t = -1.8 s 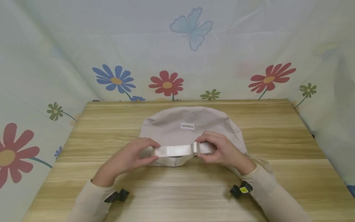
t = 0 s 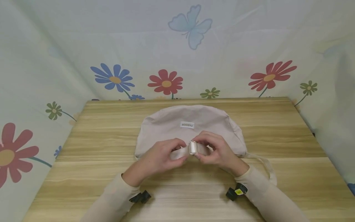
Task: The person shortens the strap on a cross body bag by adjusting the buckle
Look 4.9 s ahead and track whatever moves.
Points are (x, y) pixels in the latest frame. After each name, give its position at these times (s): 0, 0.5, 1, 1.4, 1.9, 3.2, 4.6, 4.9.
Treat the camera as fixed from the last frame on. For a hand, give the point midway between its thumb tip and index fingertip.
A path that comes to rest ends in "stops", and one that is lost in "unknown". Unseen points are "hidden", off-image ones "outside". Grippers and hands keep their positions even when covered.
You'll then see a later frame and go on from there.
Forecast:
cream bag strap with metal buckle: (192, 148) (192, 147) (189, 147) (188, 149) (188, 148) (185, 145) stops
left hand: (182, 152) (186, 149) (182, 150) (183, 150) (184, 149) (179, 145) (179, 146) (181, 147)
right hand: (190, 148) (189, 147) (195, 149) (195, 149) (193, 149) (198, 147) (188, 149) (186, 149)

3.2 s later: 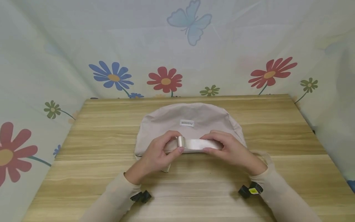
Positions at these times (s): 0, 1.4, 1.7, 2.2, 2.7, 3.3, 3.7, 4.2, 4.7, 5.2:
left hand: (179, 143) (179, 144) (181, 146) (179, 145) (179, 146) (180, 144) (180, 146) (183, 147) stops
right hand: (198, 145) (188, 148) (186, 147) (191, 147) (192, 146) (187, 144) (188, 144) (188, 147) (187, 147) (186, 149)

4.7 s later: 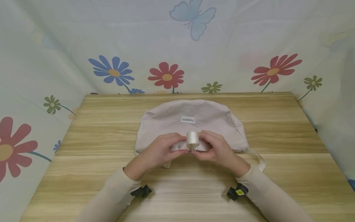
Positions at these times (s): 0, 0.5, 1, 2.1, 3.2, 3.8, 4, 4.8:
left hand: (186, 147) (185, 147) (185, 148) (172, 149) (149, 148) (160, 146) (181, 145) (187, 145)
right hand: (189, 145) (187, 147) (189, 146) (193, 145) (195, 144) (194, 143) (193, 143) (198, 144)

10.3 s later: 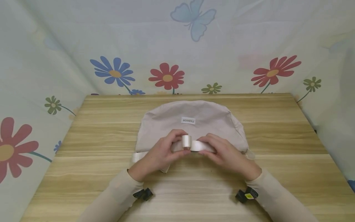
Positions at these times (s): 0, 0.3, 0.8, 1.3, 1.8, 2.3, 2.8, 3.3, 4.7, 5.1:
cream bag strap with metal buckle: (188, 143) (187, 144) (187, 144) (189, 146) (192, 147) (191, 147) (192, 149) (193, 149) (190, 148) (190, 147)
left hand: (185, 143) (184, 146) (182, 145) (185, 148) (186, 150) (185, 150) (186, 152) (184, 152) (157, 152) (154, 152)
right hand: (194, 147) (194, 146) (194, 146) (190, 147) (188, 148) (187, 149) (188, 150) (190, 150) (196, 146) (197, 144)

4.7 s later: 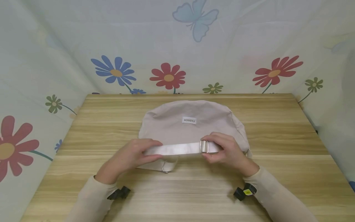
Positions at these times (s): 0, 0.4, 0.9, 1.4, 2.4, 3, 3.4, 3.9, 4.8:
cream bag strap with metal buckle: (191, 148) (191, 147) (198, 146) (202, 145) (198, 144) stops
left hand: (158, 152) (155, 151) (180, 149) (195, 148) (194, 145) (195, 143) stops
right hand: (197, 146) (198, 144) (198, 144) (197, 144) (205, 146) (203, 145) (200, 145) (196, 144) (201, 145)

